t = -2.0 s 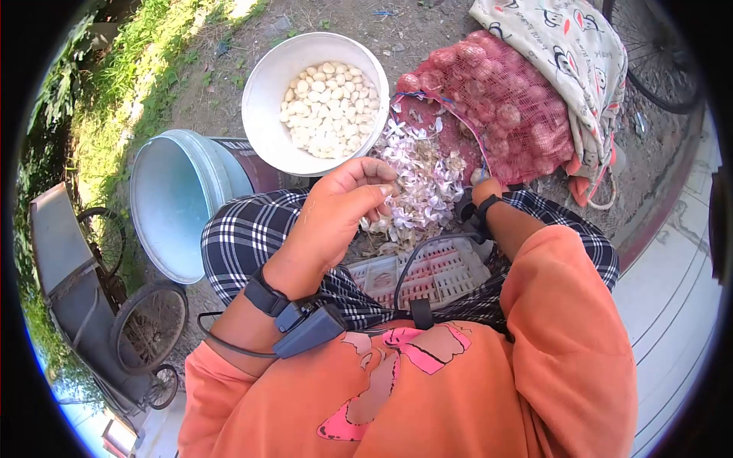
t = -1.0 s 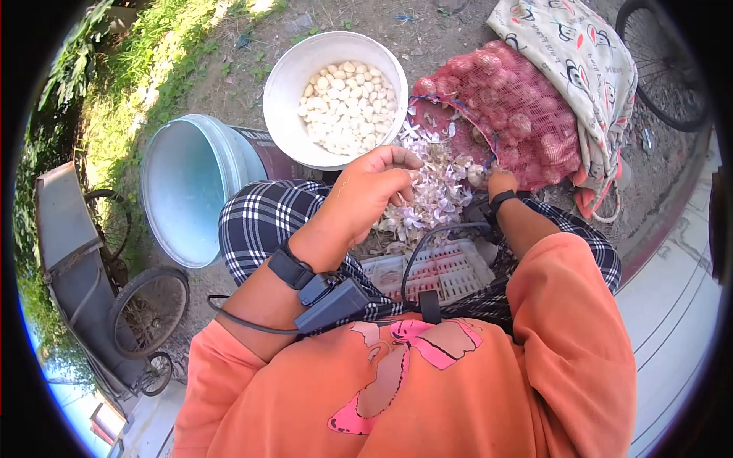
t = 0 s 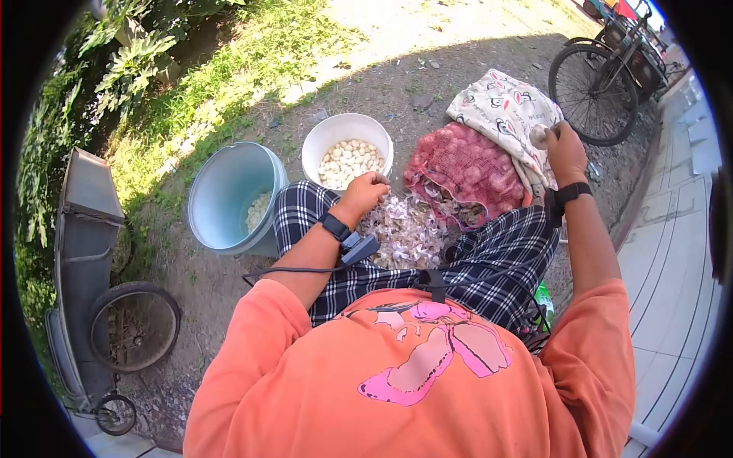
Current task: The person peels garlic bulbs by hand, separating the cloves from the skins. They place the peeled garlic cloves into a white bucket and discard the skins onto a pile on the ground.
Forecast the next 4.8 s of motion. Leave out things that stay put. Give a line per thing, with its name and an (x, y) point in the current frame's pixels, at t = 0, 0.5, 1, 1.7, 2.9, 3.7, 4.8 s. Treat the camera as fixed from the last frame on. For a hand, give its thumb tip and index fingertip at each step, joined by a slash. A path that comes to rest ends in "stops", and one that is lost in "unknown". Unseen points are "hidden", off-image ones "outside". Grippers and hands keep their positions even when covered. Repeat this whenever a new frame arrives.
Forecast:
garlic bulb with stem: (541, 136) (411, 216) (411, 212) (408, 217) (419, 207) (413, 214) (405, 209)
left hand: (387, 187)/(388, 184) (414, 236)/(414, 217) (417, 224)/(414, 216) (405, 208)/(409, 209) (421, 219)/(421, 206) (416, 219)/(418, 217) (416, 224)/(411, 202)
right hand: (547, 133)/(553, 134) (412, 217)/(414, 215) (415, 209)/(416, 205) (412, 207)/(416, 204) (426, 185)/(427, 188) (419, 213)/(409, 208) (418, 203)/(412, 198)

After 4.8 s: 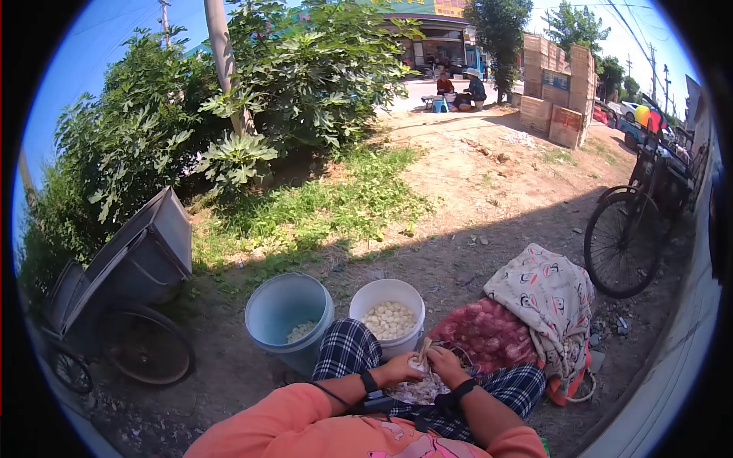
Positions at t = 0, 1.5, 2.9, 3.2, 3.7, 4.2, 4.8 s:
left hand: (423, 375)/(425, 359) (422, 367)/(422, 364) (420, 387)/(422, 368) (419, 385)/(422, 367) (421, 357)/(424, 343) (403, 359)/(420, 355) (416, 372)/(414, 358)
right hand: (429, 360)/(425, 355) (427, 352)/(421, 353) (415, 374)/(431, 383) (417, 368)/(427, 377) (444, 338)/(436, 345) (462, 330)/(459, 340) (421, 368)/(421, 366)

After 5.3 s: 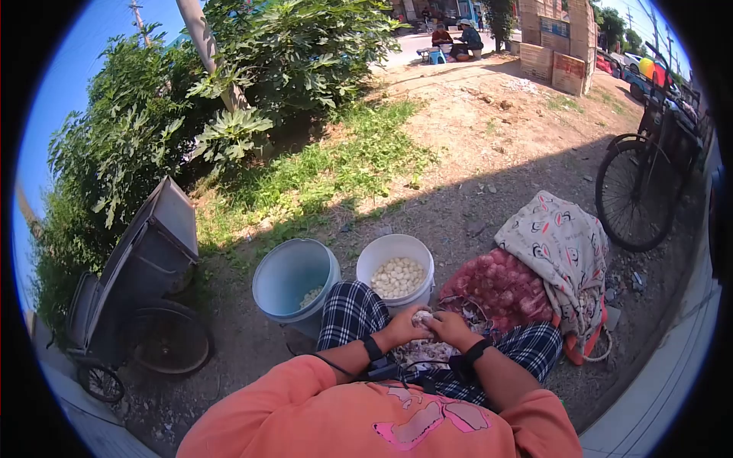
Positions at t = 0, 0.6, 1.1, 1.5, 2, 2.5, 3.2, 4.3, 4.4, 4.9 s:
left hand: (428, 334)/(429, 309) (430, 324)/(426, 299) (431, 326)/(433, 305) (426, 317)/(431, 303) (412, 295)/(422, 298) (431, 325)/(438, 323) (428, 327)/(429, 322) (426, 329)/(425, 326) (427, 330)/(426, 327) (433, 336)/(431, 339)
right hand: (427, 319)/(430, 326) (427, 312)/(428, 319) (426, 317)/(424, 321) (434, 314)/(434, 324) (436, 316)/(435, 325) (436, 308)/(434, 322) (430, 321)/(432, 322) (432, 327)/(428, 328) (431, 326)/(427, 328) (434, 332)/(434, 336)

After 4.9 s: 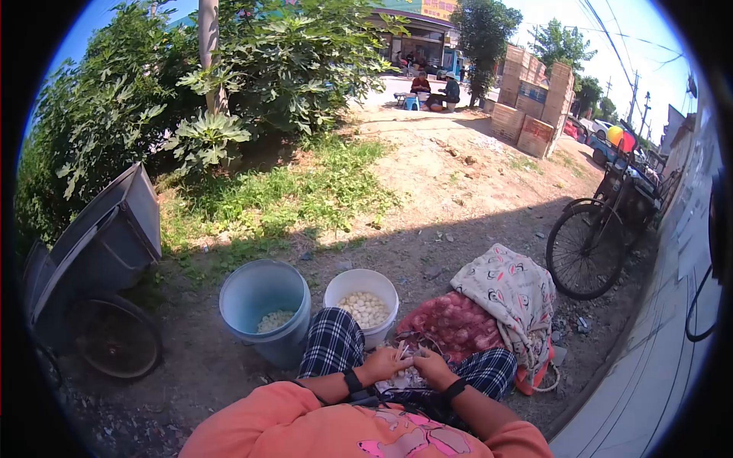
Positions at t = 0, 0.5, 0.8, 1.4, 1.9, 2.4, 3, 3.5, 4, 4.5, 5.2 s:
garlic bulb with stem: (405, 355) (399, 359) (403, 362) (402, 368) (402, 363) (403, 362) (404, 363) (390, 357) (406, 366) stops
left hand: (410, 362)/(406, 365) (404, 362)/(402, 361) (402, 368)/(396, 364) (404, 376)/(401, 369) (405, 367)/(400, 360) (407, 369)/(400, 365) (407, 370)/(406, 364) (400, 357)/(401, 353) (409, 374)/(410, 366) stops
right hand: (411, 359)/(409, 362) (409, 365)/(406, 367) (409, 370)/(410, 368) (409, 372)/(409, 373) (412, 363)/(410, 366) (417, 363)/(416, 363) (416, 362)/(414, 363) (425, 362)/(424, 362) (415, 360)/(404, 363) (399, 369)/(400, 369) (403, 368)/(403, 371)

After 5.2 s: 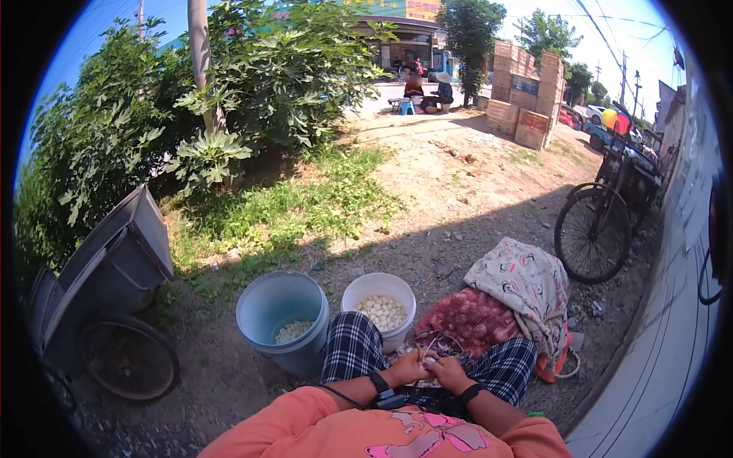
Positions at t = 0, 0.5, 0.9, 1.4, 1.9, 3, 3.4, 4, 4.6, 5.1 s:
left hand: (433, 373)/(436, 360) (427, 359)/(429, 349) (429, 359)/(430, 362) (427, 361)/(426, 361) (429, 363)/(430, 357) (431, 357)/(431, 358) (426, 367)/(428, 355) (427, 370)/(429, 356) (430, 363)/(427, 356) (432, 364)/(423, 361)
right hand: (428, 364)/(428, 368) (433, 359)/(430, 367) (439, 354)/(436, 357) (431, 359)/(430, 364) (434, 361)/(428, 363) (434, 359)/(434, 364) (432, 361)/(432, 362) (433, 363)/(433, 363) (439, 356)/(439, 361) (437, 359)/(440, 363)

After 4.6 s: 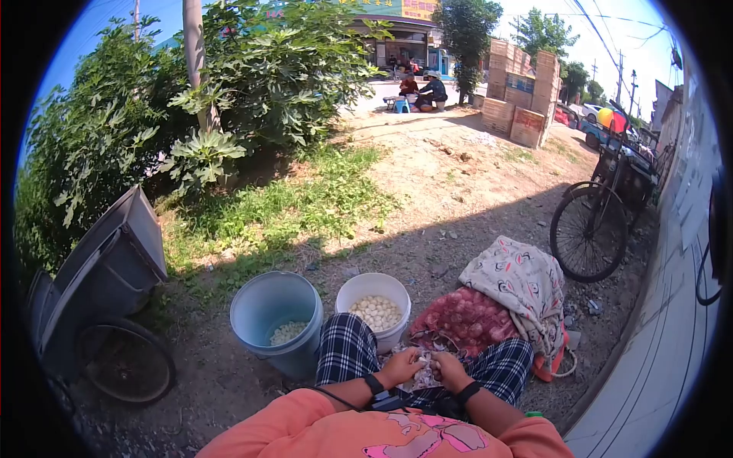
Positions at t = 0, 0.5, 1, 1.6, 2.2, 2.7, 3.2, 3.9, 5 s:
left hand: (425, 364)/(423, 357) (428, 365)/(418, 362) (426, 360)/(428, 361) (426, 363)/(426, 356) (424, 349)/(424, 341) (422, 360)/(424, 353) (423, 360)/(423, 354) (424, 360)/(425, 353) (424, 372)/(428, 357)
right hand: (434, 357)/(435, 361) (432, 360)/(435, 364) (435, 356)/(437, 360) (433, 358)/(435, 361) (433, 356)/(435, 353) (430, 357)/(432, 356) (428, 359)/(432, 361) (435, 353)/(429, 360) (420, 364)/(423, 371)

